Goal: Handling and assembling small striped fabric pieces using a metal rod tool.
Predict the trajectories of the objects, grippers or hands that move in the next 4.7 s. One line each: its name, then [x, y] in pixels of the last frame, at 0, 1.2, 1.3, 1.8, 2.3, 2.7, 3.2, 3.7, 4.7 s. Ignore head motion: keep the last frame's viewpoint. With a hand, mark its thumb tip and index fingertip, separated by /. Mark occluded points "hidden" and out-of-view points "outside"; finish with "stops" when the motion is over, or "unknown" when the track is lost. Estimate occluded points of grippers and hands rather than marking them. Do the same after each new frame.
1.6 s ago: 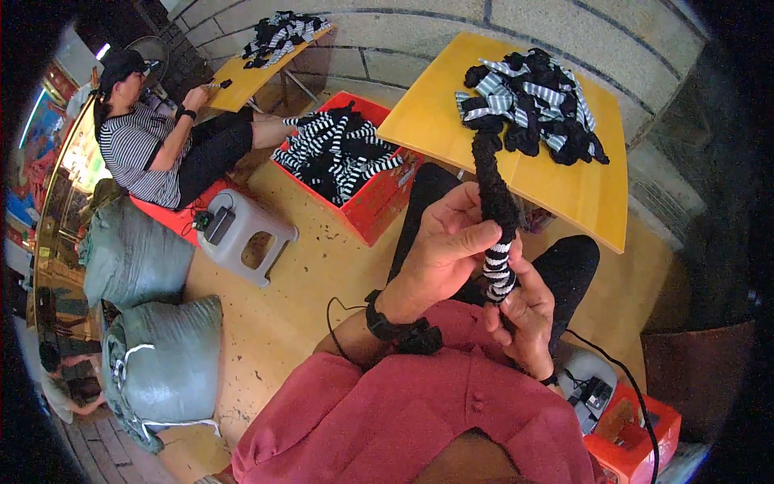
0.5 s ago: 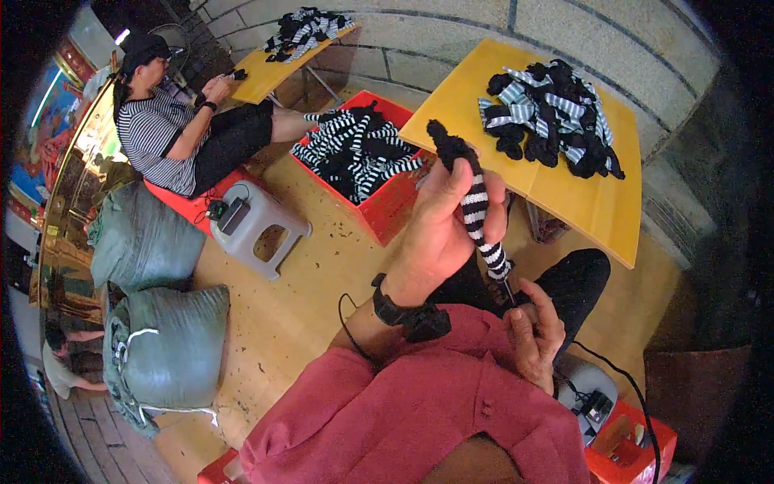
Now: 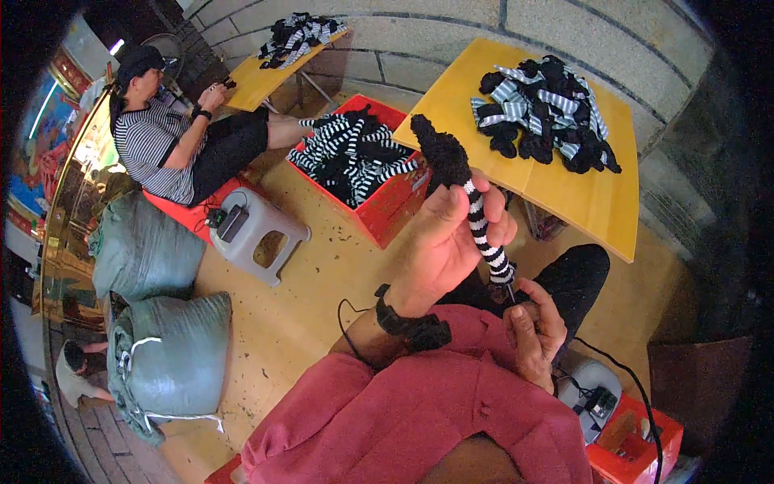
black-and-white striped fabric piece: [467, 190] [512, 231] [519, 220] [482, 203] [528, 226] [512, 213] [508, 215] [502, 217] [486, 231]
left hand: [447, 184]/[481, 182] [474, 188]/[497, 188] [492, 206]/[503, 203] [449, 157]/[467, 152] [513, 227]/[510, 216] [490, 185]/[489, 173] [501, 193]/[480, 193] [480, 175]/[480, 154] [456, 189]/[454, 163]
right hand: [517, 310]/[525, 283] [522, 301]/[528, 269] [525, 302]/[523, 268] [513, 306]/[515, 278] [531, 294]/[524, 259] [520, 289]/[527, 262] [516, 292]/[520, 265] [517, 291]/[517, 268] [521, 300]/[516, 281]

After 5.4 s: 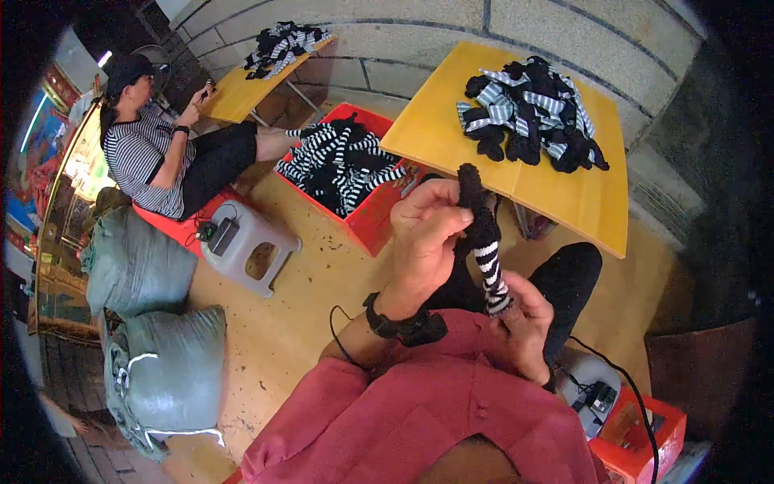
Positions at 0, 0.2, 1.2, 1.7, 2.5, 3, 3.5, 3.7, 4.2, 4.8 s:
black-and-white striped fabric piece: [485, 240] [474, 231] [471, 233] [470, 247] [472, 237] [476, 243] [484, 212] [455, 191] [448, 207] [488, 242]
thin metal rod: hidden hidden hidden hidden hidden hidden hidden [512, 258] [549, 177] [569, 187]
left hand: [464, 213]/[466, 195] [447, 198]/[446, 181] [438, 174]/[467, 158] [435, 183]/[464, 197] [456, 181]/[481, 199] [455, 176]/[478, 200] [471, 203]/[476, 188] [430, 177]/[425, 163] [436, 188]/[426, 166] [489, 219]/[488, 197]
right hand: [498, 304]/[496, 276] [507, 298]/[505, 273] [507, 298]/[501, 275] [497, 299]/[496, 275] [494, 291]/[492, 255] [495, 294]/[490, 258] [511, 270]/[506, 243] [522, 267]/[518, 255] [570, 197]/[571, 193] [526, 223]/[517, 218]

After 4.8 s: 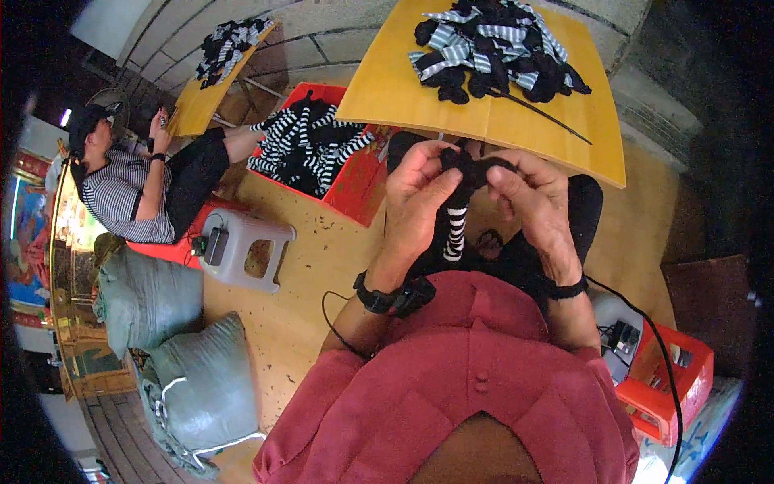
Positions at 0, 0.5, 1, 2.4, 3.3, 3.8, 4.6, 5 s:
black-and-white striped fabric piece: [458, 197] [453, 199] [396, 168] hidden hidden hidden hidden hidden
black-and-white striped fabric piece: hidden hidden hidden [481, 77] [487, 115] [467, 154] [449, 168] [446, 177]
left hand: [454, 171]/[448, 146] [450, 170]/[439, 147] [377, 147]/[357, 131] [408, 122]/[402, 109] [463, 107]/[467, 116] [452, 148]/[449, 151] [447, 172]/[446, 175] [449, 177]/[447, 175]
right hand: [498, 168]/[488, 163] [511, 185]/[505, 164] [437, 223]/[432, 236] [504, 80]/[505, 71] [584, 139]/[578, 138] [602, 215]/[597, 213] [593, 291]/[595, 281] [594, 326]/[597, 318]

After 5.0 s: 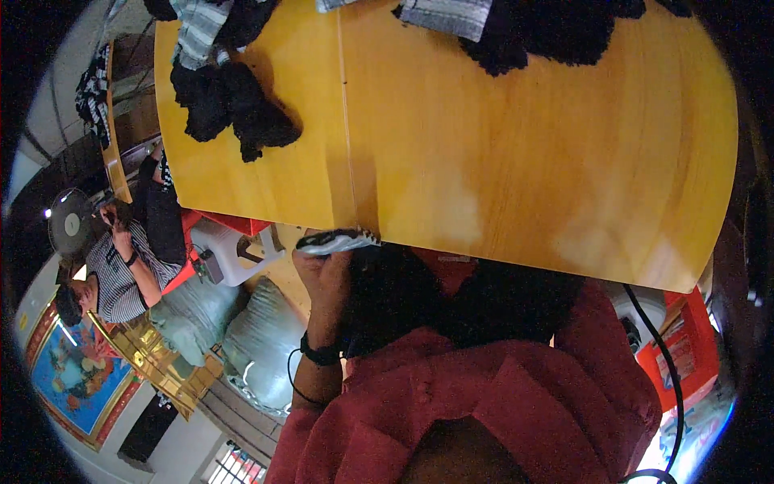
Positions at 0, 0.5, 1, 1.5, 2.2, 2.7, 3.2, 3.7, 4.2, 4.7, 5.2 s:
thin metal rod: hidden hidden hidden hidden [570, 334] [439, 349] [383, 42] [433, 39] stops
black-and-white striped fabric piece: [339, 243] [360, 237] [393, 210] [386, 227] [377, 331] [362, 361] [347, 337] [294, 359] [369, 397] [401, 402] [388, 416]
black-and-white striped fabric piece: hidden hidden hidden hidden hidden [358, 407] [434, 36] [481, 99] stops
left hand: [342, 244]/[341, 234] [352, 232]/[346, 216] [365, 213]/[361, 204] [363, 235]/[365, 227] [358, 335]/[366, 315] [338, 363]/[346, 350] [323, 338]/[330, 333] [296, 367]/[288, 358] [357, 390]/[344, 377] [342, 396]/[328, 382] [386, 420]/[391, 410]
right hand: [603, 313]/[611, 300] [594, 296]/[597, 283] [558, 216]/[553, 203] [571, 222]/[564, 205] [555, 346]/[536, 347] [399, 432]/[405, 420] [512, 156]/[502, 90] [414, 370]/[406, 355] [367, 415]/[353, 379] [404, 402]/[411, 403] [436, 444]/[432, 422]

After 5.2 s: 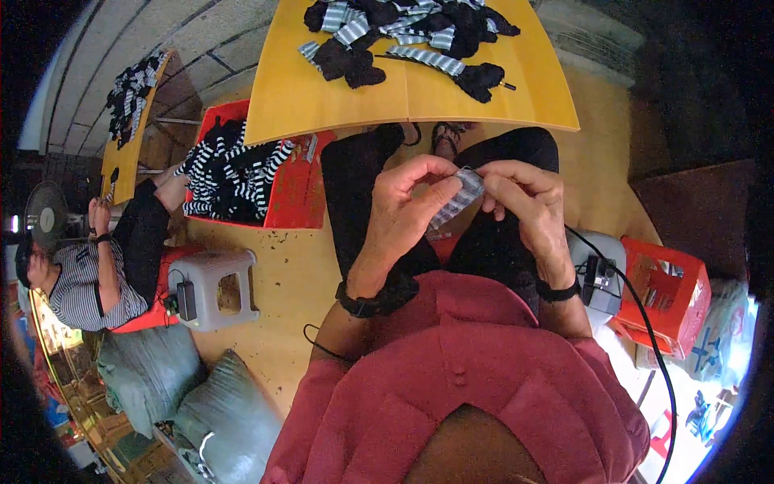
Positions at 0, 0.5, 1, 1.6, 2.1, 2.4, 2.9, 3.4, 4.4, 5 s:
left hand: [455, 186]/[455, 177] [466, 196]/[467, 194] [462, 210]/[456, 202] [456, 217]/[456, 213] [460, 220]/[453, 221] [451, 213]/[443, 204] [457, 216]/[448, 198] [451, 207]/[448, 197] [449, 214]/[442, 203] [448, 224]/[442, 200]
right hand: [497, 175]/[485, 175] [491, 202]/[482, 205] [469, 212]/[466, 212] [472, 211]/[472, 211] [475, 218]/[470, 214] [469, 227]/[470, 223] [480, 208]/[476, 204] [461, 220]/[468, 215] [474, 218]/[466, 218] [473, 218]/[472, 218]

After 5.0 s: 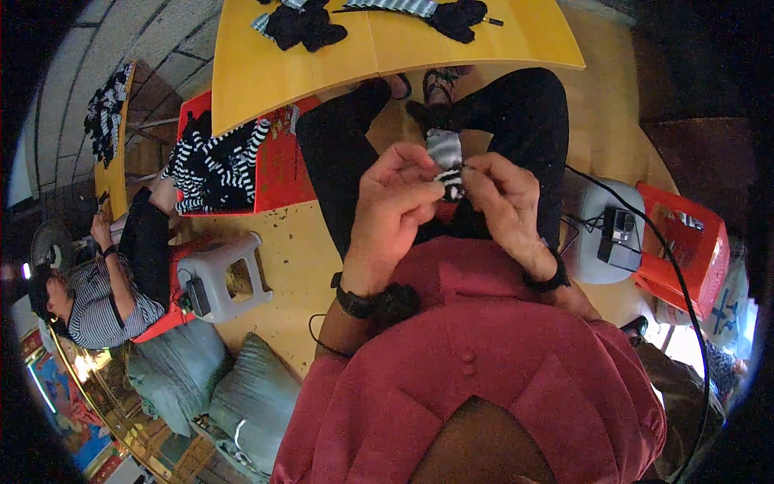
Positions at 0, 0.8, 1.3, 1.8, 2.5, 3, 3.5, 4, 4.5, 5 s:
black-and-white striped fabric piece: [445, 155] [421, 166] [423, 167] [445, 176] [441, 177] [440, 180] [437, 193] [433, 193] [446, 204] [432, 214]
left hand: [434, 190]/[424, 162] [421, 180]/[418, 178] [434, 181]/[432, 187] [434, 184]/[409, 153] [431, 204]/[424, 172] [424, 191]/[421, 179] [422, 211]/[417, 189] [423, 198]/[419, 181] [429, 218]/[426, 195] [425, 202]/[395, 171]
right hand: [465, 179]/[464, 178] [434, 205]/[447, 189] [460, 179]/[461, 168] [449, 203]/[460, 183] [462, 192]/[452, 181] [453, 205]/[449, 198] [461, 187]/[453, 186] [450, 207]/[447, 210] [464, 191]/[461, 187] [443, 224]/[447, 216]

